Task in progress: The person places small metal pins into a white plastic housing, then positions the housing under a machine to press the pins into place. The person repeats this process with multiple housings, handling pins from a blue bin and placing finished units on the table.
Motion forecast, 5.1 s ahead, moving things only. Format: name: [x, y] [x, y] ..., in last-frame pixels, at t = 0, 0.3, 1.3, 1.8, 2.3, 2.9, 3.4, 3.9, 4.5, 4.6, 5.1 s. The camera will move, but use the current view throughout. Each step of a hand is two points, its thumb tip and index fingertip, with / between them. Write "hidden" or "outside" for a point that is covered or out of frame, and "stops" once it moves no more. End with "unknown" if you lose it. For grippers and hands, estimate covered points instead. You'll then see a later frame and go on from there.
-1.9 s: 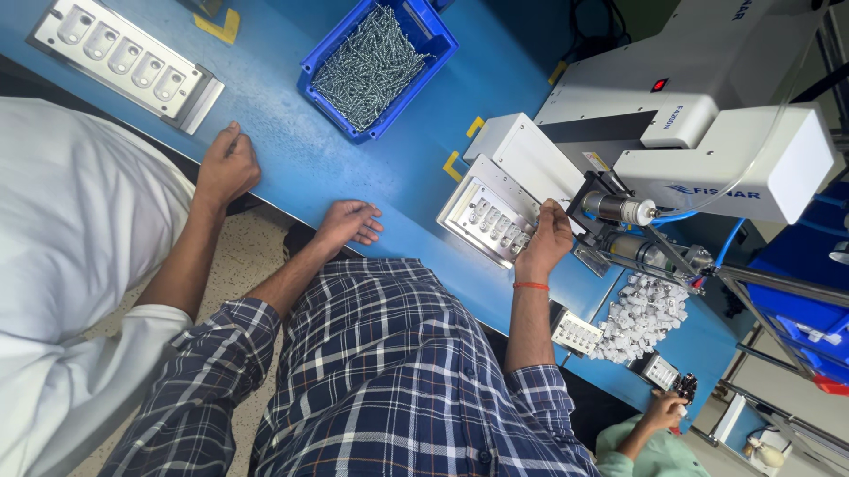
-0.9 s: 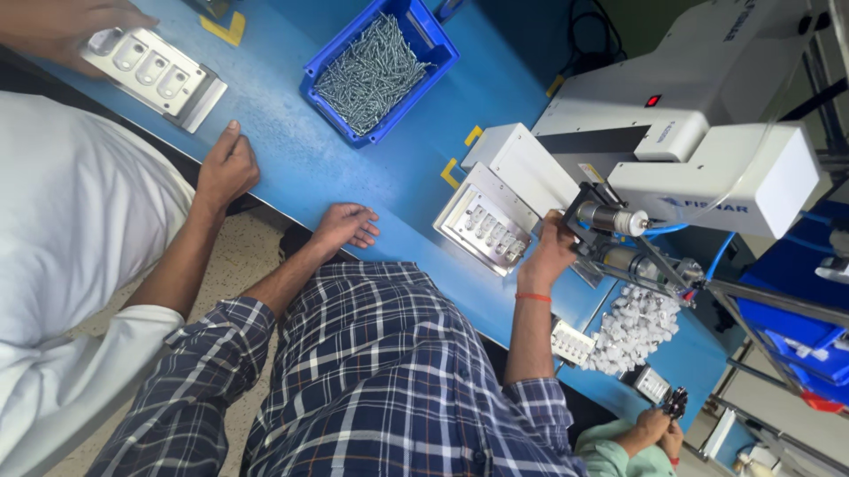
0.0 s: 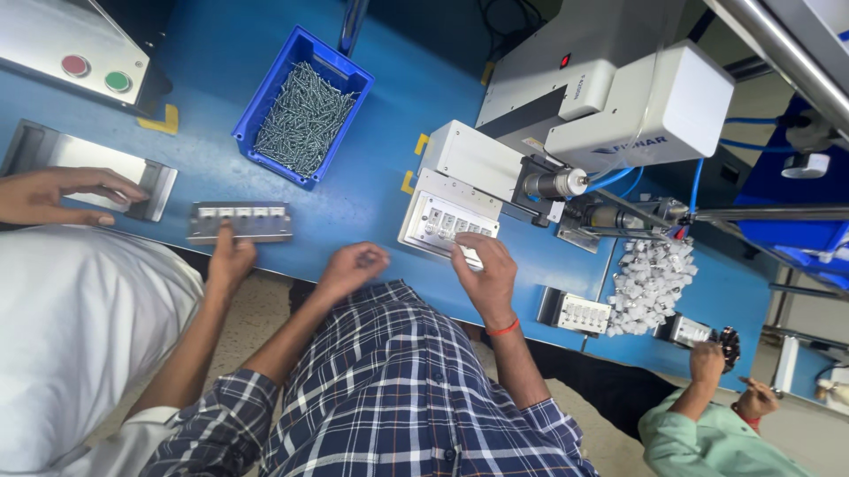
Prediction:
five-slot metal fixture plate: [455, 227] [455, 227] [455, 227] [455, 227] [455, 227] [448, 229] [302, 128] [149, 187] stops
five-slot metal fixture plate: [240, 221] [240, 221] [240, 221] [240, 221] [240, 221] [240, 221] [240, 221] [335, 231] [427, 265] [488, 256] [589, 274]
left hand: [392, 260]/[392, 255] [424, 264]/[425, 248] [404, 263]/[400, 263] [383, 259]/[387, 263] [382, 259]/[387, 265] [383, 262]/[389, 263] [300, 275]/[307, 276] [237, 221]/[233, 243] [292, 115]/[316, 110] [302, 114]/[324, 107] [354, 293]/[355, 300]
right hand: [455, 248]/[460, 242] [437, 254]/[441, 249] [447, 224]/[452, 219] [444, 220]/[446, 215] [439, 219]/[440, 215] [448, 254]/[458, 201] [300, 164]/[313, 103] [286, 243]/[276, 223] [462, 261]/[464, 237] [520, 271]/[510, 250] [579, 328]/[583, 292]

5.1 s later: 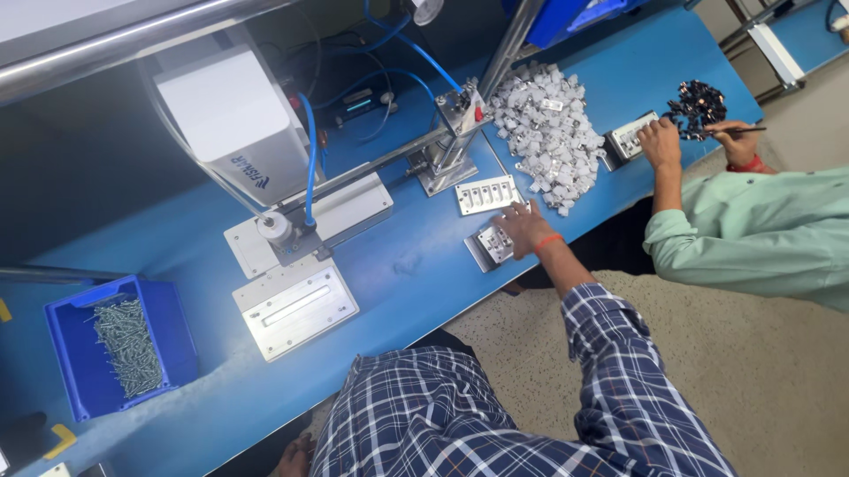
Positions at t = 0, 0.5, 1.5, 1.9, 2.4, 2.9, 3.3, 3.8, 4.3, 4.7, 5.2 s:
five-slot metal fixture plate: [508, 236] [439, 251] [299, 311] [300, 312] [302, 305] stops
left hand: [308, 410]/[320, 409] [316, 419]/[315, 434] [272, 345]/[269, 332] [272, 346]/[268, 335] [283, 406]/[280, 391] [256, 395]/[252, 381] [133, 360]/[122, 350] [154, 328]/[149, 313] [166, 344]/[156, 326] [149, 321]/[145, 315] [207, 313]/[204, 306]
right hand: [512, 251]/[490, 218] [446, 271]/[424, 231] [326, 334]/[292, 285] [341, 311]/[320, 268] [302, 134]/[284, 101] [381, 279]/[379, 273] [396, 301]/[394, 309] [398, 302]/[398, 312] [400, 302]/[399, 314] [401, 304]/[400, 315] [408, 334]/[405, 325]

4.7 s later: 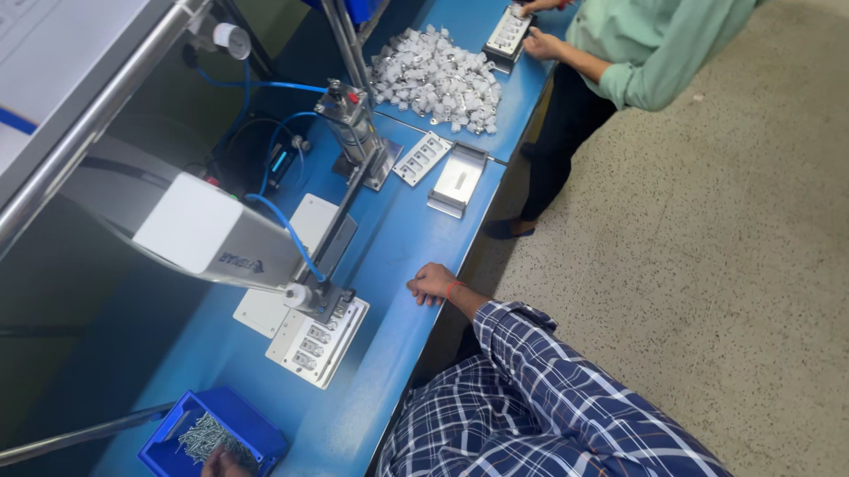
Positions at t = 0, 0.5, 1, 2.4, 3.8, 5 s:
handful of small metal pins: hidden hidden hidden [463, 324] [478, 328] [353, 385]
left hand: [218, 419]/[214, 417] [254, 383]/[251, 380] [326, 341]/[319, 338] [454, 327]/[453, 318] [473, 330]/[472, 317] [352, 380]/[353, 371]
right hand: [404, 285]/[412, 294] [421, 302]/[418, 298] [515, 290]/[509, 284] [480, 327]/[477, 318] [491, 328]/[487, 323] [346, 276]/[345, 270]

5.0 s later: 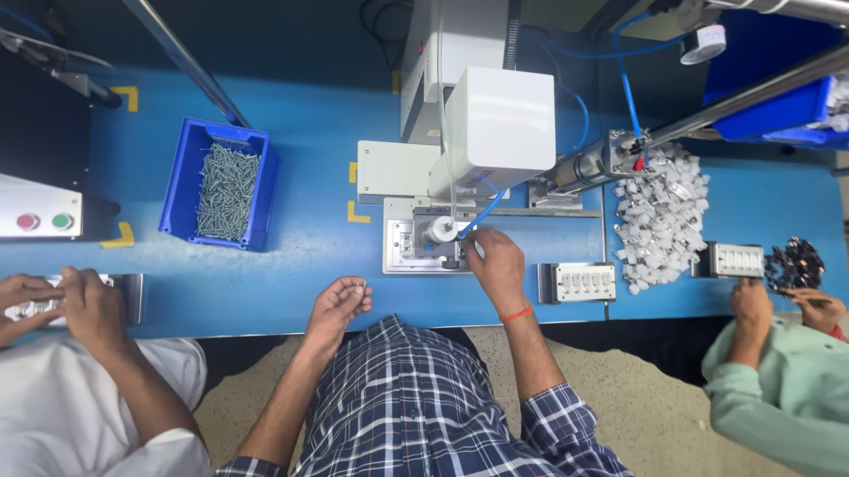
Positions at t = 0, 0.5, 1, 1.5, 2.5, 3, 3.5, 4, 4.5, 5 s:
handful of small metal pins: [356, 290] [440, 299] [326, 259] [216, 220] [217, 207] [222, 210] [385, 275] [387, 285] [365, 288] [357, 291]
left hand: [361, 288]/[367, 282] [431, 300]/[433, 291] [377, 265]/[381, 257] [223, 203]/[226, 195] [212, 186]/[207, 175] [222, 198]/[223, 175] [382, 280]/[385, 246] [394, 286]/[400, 270] [378, 278]/[388, 273] [375, 283]/[384, 278]
right hand: [466, 242]/[469, 237] [451, 303]/[448, 291] [474, 272]/[474, 264] [469, 244]/[470, 238] [490, 266]/[496, 256] [476, 271]/[479, 263] [402, 291]/[397, 269] [402, 288]/[398, 274] [407, 253]/[406, 246] [392, 247]/[391, 236]

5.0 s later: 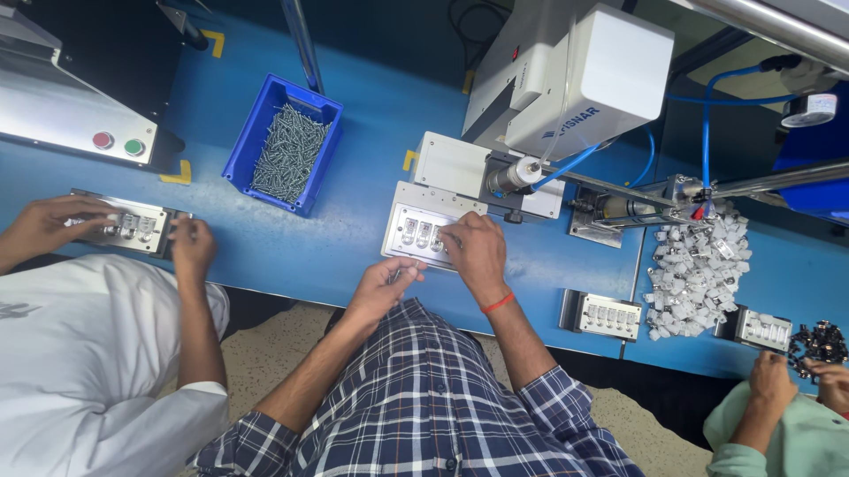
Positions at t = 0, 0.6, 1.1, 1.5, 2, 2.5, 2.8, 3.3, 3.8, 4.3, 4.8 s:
five-slot metal fixture plate: [434, 237] [434, 237] [434, 237] [434, 237] [434, 237] [434, 237] [434, 237] [427, 234] [322, 184] [282, 130] [296, 115]
handful of small metal pins: [395, 276] [403, 269] [390, 271] [400, 267] [407, 270] [364, 262] [348, 266] [354, 280] [325, 305] hidden hidden
left hand: [415, 271]/[424, 269] [413, 266]/[423, 258] [398, 269]/[406, 253] [407, 269]/[416, 249] [407, 268]/[416, 253] [371, 250]/[375, 232] [351, 250]/[355, 235] [353, 262]/[360, 255] [323, 283]/[333, 280] [286, 293]/[300, 291] [279, 168]/[278, 168]
right hand: [440, 240]/[442, 230] [439, 250]/[440, 240] [427, 236]/[428, 226] [411, 274]/[404, 258] [411, 271]/[411, 259] [422, 239]/[423, 230] [414, 232]/[415, 225] [426, 270]/[430, 213] [319, 214]/[321, 164] [272, 162]/[277, 106] [358, 280]/[356, 270]

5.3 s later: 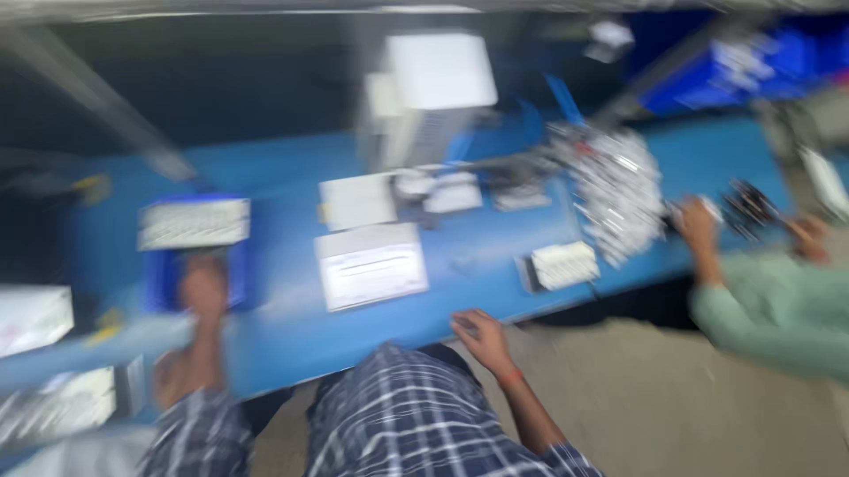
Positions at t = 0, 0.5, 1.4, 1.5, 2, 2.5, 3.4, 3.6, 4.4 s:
five-slot metal fixture plate: [564, 265] [567, 264] [377, 274] stops
handful of small metal pins: hidden hidden [250, 305] [257, 301] [310, 320] [346, 326] [393, 309] [394, 303] [386, 312]
left hand: [220, 234]/[208, 232] [193, 239]/[199, 231] [242, 300]/[250, 298] [253, 309]/[261, 307] [306, 321]/[316, 321] [339, 330]/[349, 331] [386, 308]/[394, 314] [384, 308]/[392, 294] [379, 316]/[384, 310]
right hand: [454, 324]/[454, 314] [566, 287]/[558, 253] [406, 295]/[392, 252] [387, 296]/[371, 252] [391, 294]/[389, 243] [442, 126]/[439, 104] [409, 312]/[396, 301] [404, 309]/[395, 295] [395, 320]/[393, 308]

